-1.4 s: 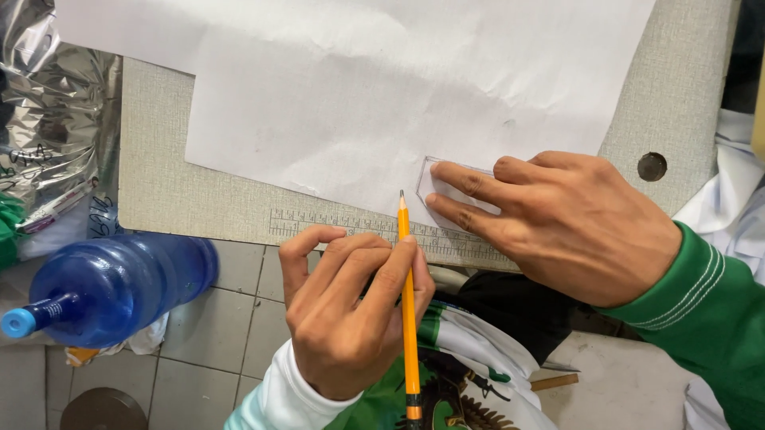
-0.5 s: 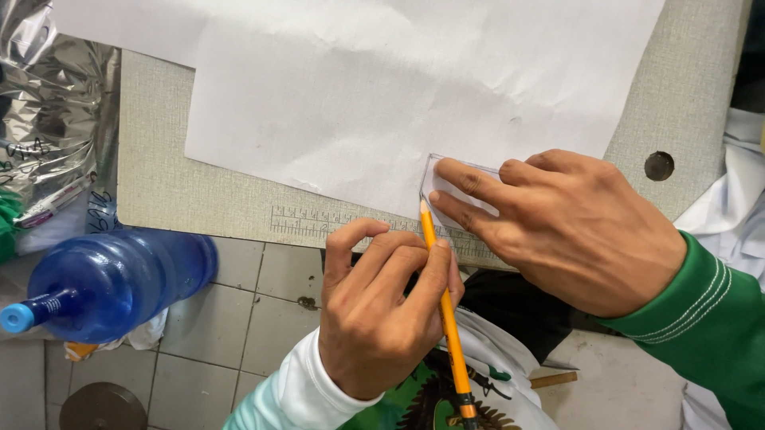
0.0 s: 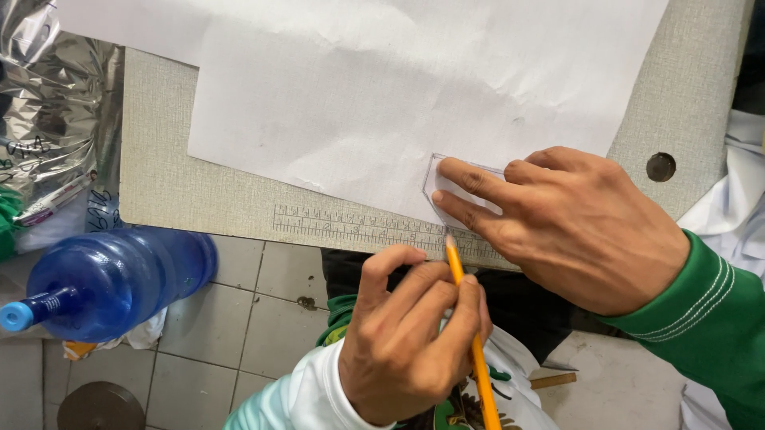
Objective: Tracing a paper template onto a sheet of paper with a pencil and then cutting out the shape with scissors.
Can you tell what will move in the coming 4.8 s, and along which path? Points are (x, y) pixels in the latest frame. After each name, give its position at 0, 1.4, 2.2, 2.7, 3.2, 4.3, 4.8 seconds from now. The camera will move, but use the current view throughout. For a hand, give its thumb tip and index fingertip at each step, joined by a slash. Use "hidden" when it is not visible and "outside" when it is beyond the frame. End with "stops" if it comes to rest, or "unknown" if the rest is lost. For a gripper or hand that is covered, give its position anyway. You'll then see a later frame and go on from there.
yellow pencil: (476, 346) (458, 368) (351, 176) (356, 169) (365, 168) (734, 155) (666, 158)
small paper template with angled corners: (491, 202) (491, 202) (492, 191) (685, 107) (560, 111) (560, 111) (540, 130)
left hand: (476, 284)/(471, 294) (475, 296)/(471, 312) (390, 162)/(373, 117) (393, 163)/(375, 112) (392, 157)/(382, 111) (442, 140)/(477, 78) (445, 141)/(468, 124)
right hand: (499, 211)/(443, 193) (507, 209)/(442, 193) (501, 219)/(507, 163) (663, 142)/outside (636, 167)/(642, 153) (706, 160)/(683, 162) (577, 145)/(627, 154)

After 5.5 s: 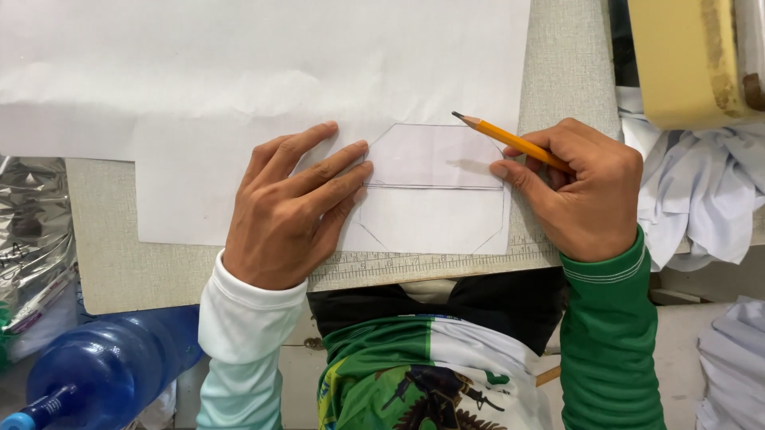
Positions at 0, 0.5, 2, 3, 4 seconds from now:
yellow pencil: (544, 156) (537, 155) (556, 160) (527, 161) (552, 163)
left hand: (360, 179)/(369, 168) (385, 235)/(409, 209) (478, 250)/(457, 195) (484, 238)/(473, 190) (481, 249)/(463, 195)

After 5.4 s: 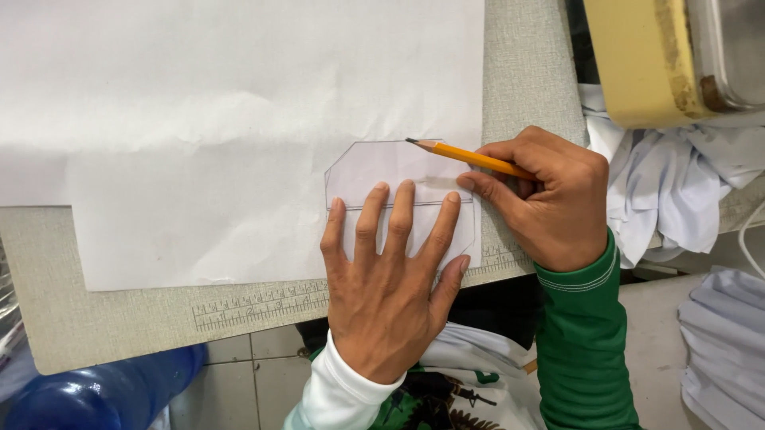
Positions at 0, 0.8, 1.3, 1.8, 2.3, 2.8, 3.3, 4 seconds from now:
yellow pencil: (498, 165) (579, 153) (575, 278) (559, 273) (557, 268) (554, 270) (550, 273) (560, 266)
left hand: (464, 251)/(452, 198) (476, 255)/(467, 203) (467, 257)/(471, 200) (472, 256)/(474, 196) (476, 253)/(473, 198) (474, 251)/(471, 193) (474, 253)/(471, 193) (466, 261)/(452, 204)
right hand: (459, 172)/(477, 154) (573, 180)/(550, 150) (550, 234)/(559, 198) (525, 224)/(523, 206) (526, 224)/(527, 205) (525, 227)/(525, 207) (522, 230)/(524, 213) (534, 221)/(542, 205)

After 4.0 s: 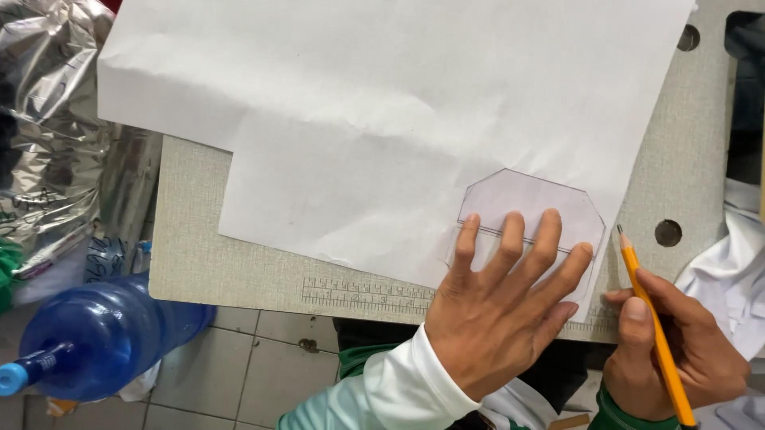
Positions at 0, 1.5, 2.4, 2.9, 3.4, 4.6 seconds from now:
yellow pencil: (659, 337) (652, 337) (645, 334) (655, 340) (650, 354) (653, 342)
left hand: (570, 303)/(580, 246) (570, 293)/(591, 236) (576, 291)/(599, 240) (574, 289)/(597, 238) (568, 288)/(591, 234) (571, 288)/(591, 235)
right hand: (642, 286)/(651, 273) (644, 290)/(632, 273) (633, 281)/(631, 261) (632, 278)/(626, 258) (626, 292)/(612, 277) (624, 287)/(623, 267)

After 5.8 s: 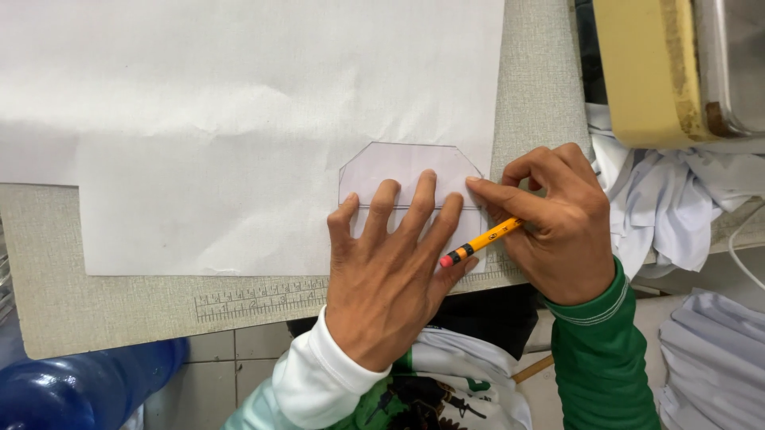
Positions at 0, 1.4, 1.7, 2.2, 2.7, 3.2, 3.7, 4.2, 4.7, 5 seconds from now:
yellow pencil: (524, 220) (512, 208) (514, 208) (512, 210) (514, 208) (717, 251) (597, 203) (566, 200) (579, 219) (577, 242)
left hand: (471, 253)/(449, 200) (374, 186)/(412, 200) (377, 186)/(422, 195) (370, 199)/(457, 200) (353, 202)/(449, 207) stops
right hand: (479, 187)/(468, 173) (476, 189)/(472, 178) (482, 189)/(471, 178) (495, 188)/(469, 181) (496, 190)/(472, 184) (716, 253)/(626, 156) (546, 183)/(537, 164) (519, 188)/(505, 167) (522, 198)/(503, 182) (526, 214)/(506, 203)

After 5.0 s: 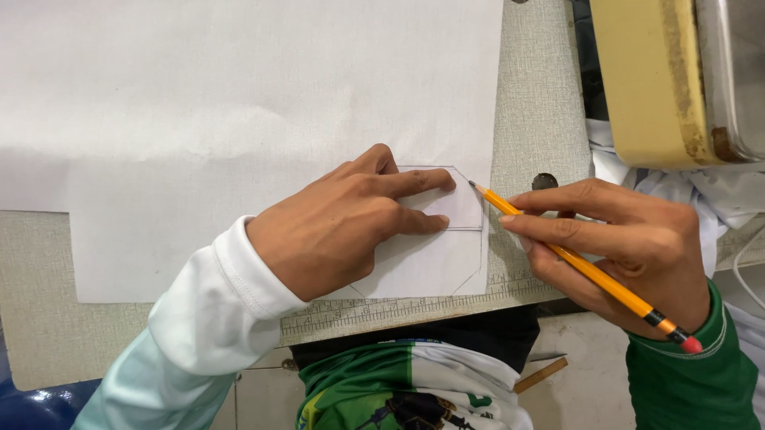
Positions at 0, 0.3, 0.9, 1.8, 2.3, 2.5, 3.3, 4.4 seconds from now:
yellow pencil: (582, 264) (591, 271) (592, 285) (550, 253) (544, 253) (541, 252) (519, 243) (525, 235)
left hand: (354, 220)/(446, 225) (351, 224)/(448, 226) (353, 220)/(445, 227) (354, 221)/(453, 221) (388, 228)/(435, 223) (406, 226)/(406, 236) (463, 287)/(420, 223) (498, 308)/(435, 214)
right hand: (529, 234)/(509, 223) (533, 243)/(514, 230) (540, 251)/(520, 241) (491, 225)/(472, 210) (493, 221)/(464, 212) (494, 220)/(462, 215) (468, 226)/(446, 217) (471, 231)/(450, 216)

